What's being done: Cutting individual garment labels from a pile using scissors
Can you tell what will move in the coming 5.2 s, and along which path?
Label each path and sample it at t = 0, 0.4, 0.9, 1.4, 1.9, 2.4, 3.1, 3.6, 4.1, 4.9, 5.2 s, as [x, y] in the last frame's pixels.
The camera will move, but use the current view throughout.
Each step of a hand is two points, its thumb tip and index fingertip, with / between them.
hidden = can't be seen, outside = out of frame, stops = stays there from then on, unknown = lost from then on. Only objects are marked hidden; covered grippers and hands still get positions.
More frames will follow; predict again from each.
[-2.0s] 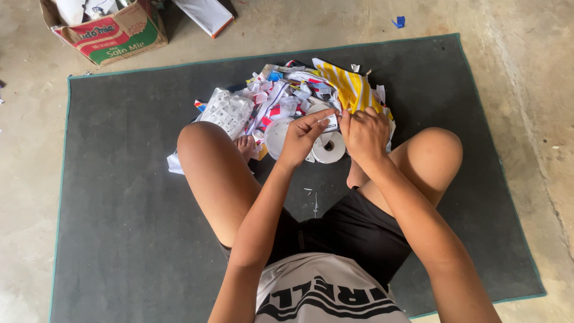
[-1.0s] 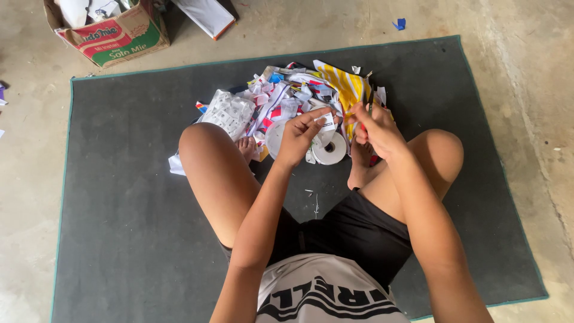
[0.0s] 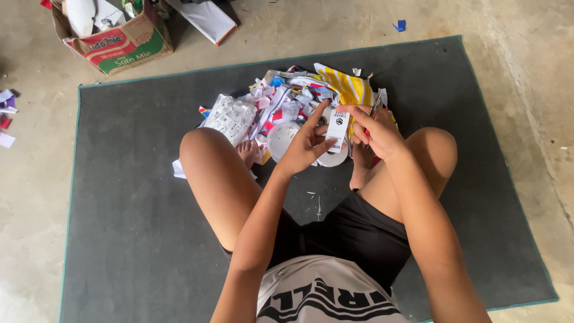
small thread snips: [372, 111] [353, 126] [361, 128] [357, 119] [352, 91] [342, 106] [341, 124] [339, 120] [337, 124] stops
white printed label strip: [337, 130] [322, 135] [308, 129] [324, 136] [325, 113] [318, 134] [317, 129] [315, 133] [317, 140] stops
left hand: [332, 142]/[326, 104] [311, 131]/[308, 105] [301, 121]/[299, 103] [316, 124]/[320, 104] [321, 114]/[315, 78] [315, 123]/[313, 101] [316, 134]/[308, 104] [315, 137]/[311, 109] [319, 138]/[318, 114] stops
right hand: [354, 108]/[340, 107] [332, 132]/[320, 127] [336, 137]/[328, 129] [336, 125]/[333, 124] [326, 100]/[327, 105] [321, 114]/[325, 113] [343, 104]/[345, 134] [347, 105]/[351, 126] [342, 108]/[347, 128] stops

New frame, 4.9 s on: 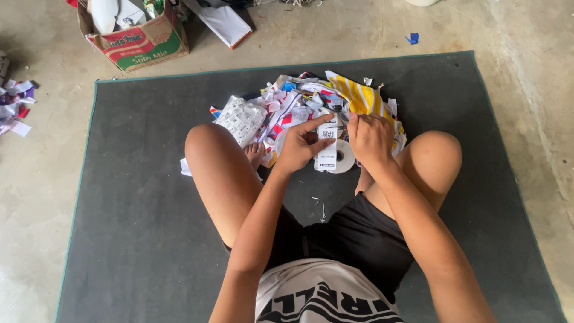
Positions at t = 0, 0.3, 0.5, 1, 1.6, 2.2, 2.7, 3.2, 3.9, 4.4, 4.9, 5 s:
small thread snips: [346, 127] [345, 126] [344, 125] [343, 127] [343, 126] [343, 127] [342, 127] [357, 120] [392, 106] [399, 99] [396, 101] [393, 102]
white printed label strip: [327, 143] [328, 142] [327, 141] [328, 142] [328, 142] [329, 143] [331, 144] [325, 139] [353, 123] [356, 115] stops
single white garment label: hidden hidden hidden hidden hidden hidden hidden hidden [332, 176] [295, 144] [296, 140] hidden
left hand: [331, 141]/[331, 115] [331, 141]/[331, 115] [331, 141]/[331, 116] [331, 141]/[331, 115] [331, 141]/[330, 115] [332, 142]/[331, 116] [334, 143]/[334, 117] [331, 140]/[328, 107] [340, 164]/[351, 142] [293, 141]/[291, 135] [300, 141]/[293, 134] [308, 128]/[304, 123]
right hand: [353, 111]/[357, 131] [354, 110]/[356, 130] [353, 111]/[356, 131] [352, 111]/[356, 130] [353, 111]/[356, 131] [351, 111]/[354, 132] [350, 113]/[354, 132] [363, 104]/[356, 130] [377, 92]/[351, 92] [375, 91]/[362, 92] [372, 94]/[360, 94] [368, 96]/[355, 97]

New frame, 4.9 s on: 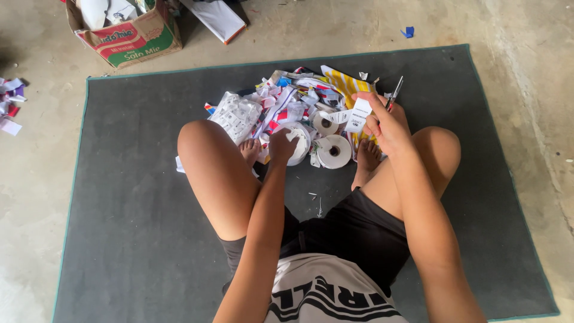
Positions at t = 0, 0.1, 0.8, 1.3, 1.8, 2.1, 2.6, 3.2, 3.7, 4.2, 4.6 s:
small thread snips: [393, 97] [390, 98] [362, 106] [368, 104] [359, 104] [354, 108] [349, 117] [344, 118] stops
white printed label strip: [355, 115] [352, 115] [334, 126] [339, 144] [324, 123] [325, 128] [325, 131] [328, 135] stops
left hand: [297, 138]/[290, 131] [305, 125]/[301, 120] [334, 134]/[320, 97] [339, 138]/[341, 119] [324, 127]/[315, 104] [325, 127]/[316, 101] [326, 132]/[324, 106] [329, 135]/[328, 108] stops
right hand: [369, 91]/[357, 91] [365, 93]/[352, 93] [344, 107]/[329, 102] [350, 111]/[337, 105] [355, 108]/[354, 107] [351, 108]/[349, 106] [348, 113]/[358, 128] [344, 119]/[353, 126] [340, 123]/[347, 130] stops

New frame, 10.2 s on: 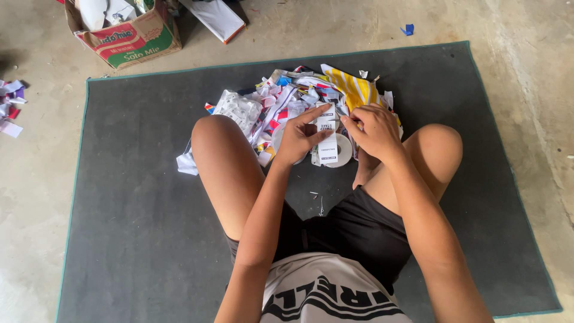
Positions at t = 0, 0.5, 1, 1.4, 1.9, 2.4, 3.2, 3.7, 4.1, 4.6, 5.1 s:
small thread snips: [344, 117] [342, 118] [342, 118] [342, 117] [342, 118] [342, 118] [350, 116] [351, 118] [351, 116] [339, 109] [333, 115]
left hand: [329, 134]/[327, 106] [332, 135]/[330, 107] [334, 135]/[331, 107] [334, 135]/[330, 107] [335, 136]/[331, 107] [334, 137]/[332, 108] [331, 133]/[325, 104] [335, 127]/[335, 115] [331, 127]/[331, 119] [328, 121]/[329, 116] [327, 120]/[327, 116]
right hand: [344, 119]/[353, 123] [340, 121]/[349, 124] [339, 122]/[349, 125] [339, 121]/[349, 125] [337, 121]/[348, 126] [336, 121]/[349, 127] [338, 124]/[348, 131] [335, 126]/[342, 129] [337, 126]/[341, 128] [343, 114]/[342, 104] [336, 118]/[336, 109]

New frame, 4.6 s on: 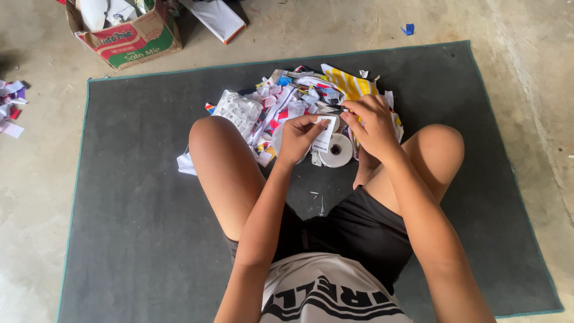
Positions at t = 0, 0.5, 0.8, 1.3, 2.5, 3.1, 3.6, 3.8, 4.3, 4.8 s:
small thread snips: [339, 109] [333, 114] [333, 114] [334, 115] [385, 99] [387, 98] [380, 102] [374, 103] [389, 98] [393, 99]
white printed label strip: [324, 133] [324, 134] [324, 134] [325, 134] [345, 107] [348, 104] [340, 111] [335, 118] [338, 118] [341, 114]
single white garment label: hidden hidden hidden hidden [320, 133] [295, 134] hidden hidden hidden hidden
left hand: [328, 120]/[329, 116] [327, 120]/[328, 115] [327, 121]/[328, 116] [328, 121]/[329, 116] [323, 120]/[325, 118] [298, 128]/[297, 127] [334, 104]/[322, 85] [333, 122]/[326, 81] [335, 138]/[329, 97] [337, 137]/[329, 96]
right hand: [343, 113]/[342, 104] [337, 118]/[336, 109] [337, 118]/[336, 110] [337, 117]/[337, 110] [367, 95]/[355, 94] [366, 95]/[358, 94] [360, 99]/[349, 98] [355, 104]/[342, 100] [370, 96]/[353, 86] [376, 97]/[356, 81]

